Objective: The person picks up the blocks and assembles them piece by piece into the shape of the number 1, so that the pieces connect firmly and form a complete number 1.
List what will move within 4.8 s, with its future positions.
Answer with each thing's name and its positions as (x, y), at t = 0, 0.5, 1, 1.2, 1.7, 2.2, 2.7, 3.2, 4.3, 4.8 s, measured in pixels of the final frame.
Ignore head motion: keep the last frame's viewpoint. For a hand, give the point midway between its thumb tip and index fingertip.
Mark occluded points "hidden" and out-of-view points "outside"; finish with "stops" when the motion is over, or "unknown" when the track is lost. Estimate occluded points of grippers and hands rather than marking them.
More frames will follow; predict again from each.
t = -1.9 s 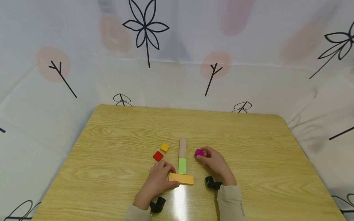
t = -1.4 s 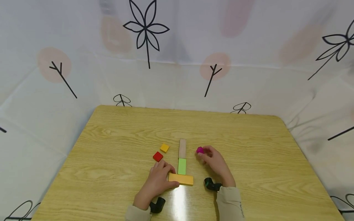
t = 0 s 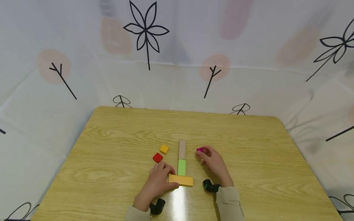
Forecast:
small magenta block: (200, 150) (197, 147) (197, 144) (196, 142) (194, 138) (191, 135) (188, 134) (187, 134) (186, 135) (185, 137)
right hand: (204, 151) (201, 148) (201, 145) (201, 143) (199, 140) (195, 138) (192, 136) stops

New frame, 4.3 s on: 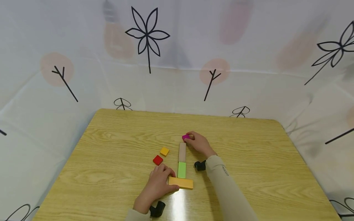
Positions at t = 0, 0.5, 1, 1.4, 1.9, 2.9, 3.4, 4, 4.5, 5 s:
left hand: (182, 184) (182, 184) (182, 184) (182, 185) (182, 184) (182, 184) (182, 184) (177, 172) (162, 161) (162, 156)

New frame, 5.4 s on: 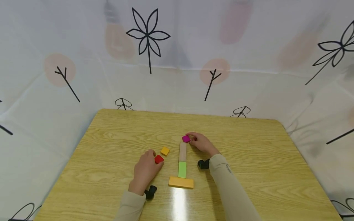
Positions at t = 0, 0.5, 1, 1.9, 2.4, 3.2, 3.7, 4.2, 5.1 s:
small red block: (159, 159) (157, 158) (153, 153) (167, 138) (174, 138) (179, 138) stops
left hand: (163, 160) (162, 160) (158, 156) (170, 141) (177, 141) (182, 139) (184, 139) stops

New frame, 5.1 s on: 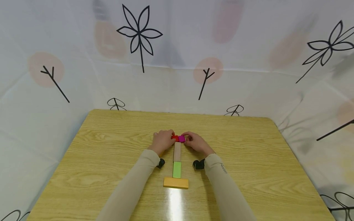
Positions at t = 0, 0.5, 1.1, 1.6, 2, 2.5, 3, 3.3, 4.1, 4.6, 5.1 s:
left hand: (179, 138) (180, 138) (172, 138) (163, 139) (161, 142) (162, 147) (163, 148) (164, 149) (166, 151) stops

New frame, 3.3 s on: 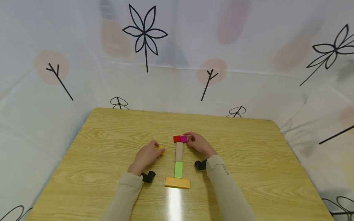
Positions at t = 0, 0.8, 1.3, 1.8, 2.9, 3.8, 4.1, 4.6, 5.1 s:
small yellow block: (163, 151) (163, 150) (164, 150) (164, 150) (167, 146) (169, 141) (170, 140) stops
left hand: (166, 149) (168, 151) (170, 152) (169, 151) (173, 147) (175, 141) stops

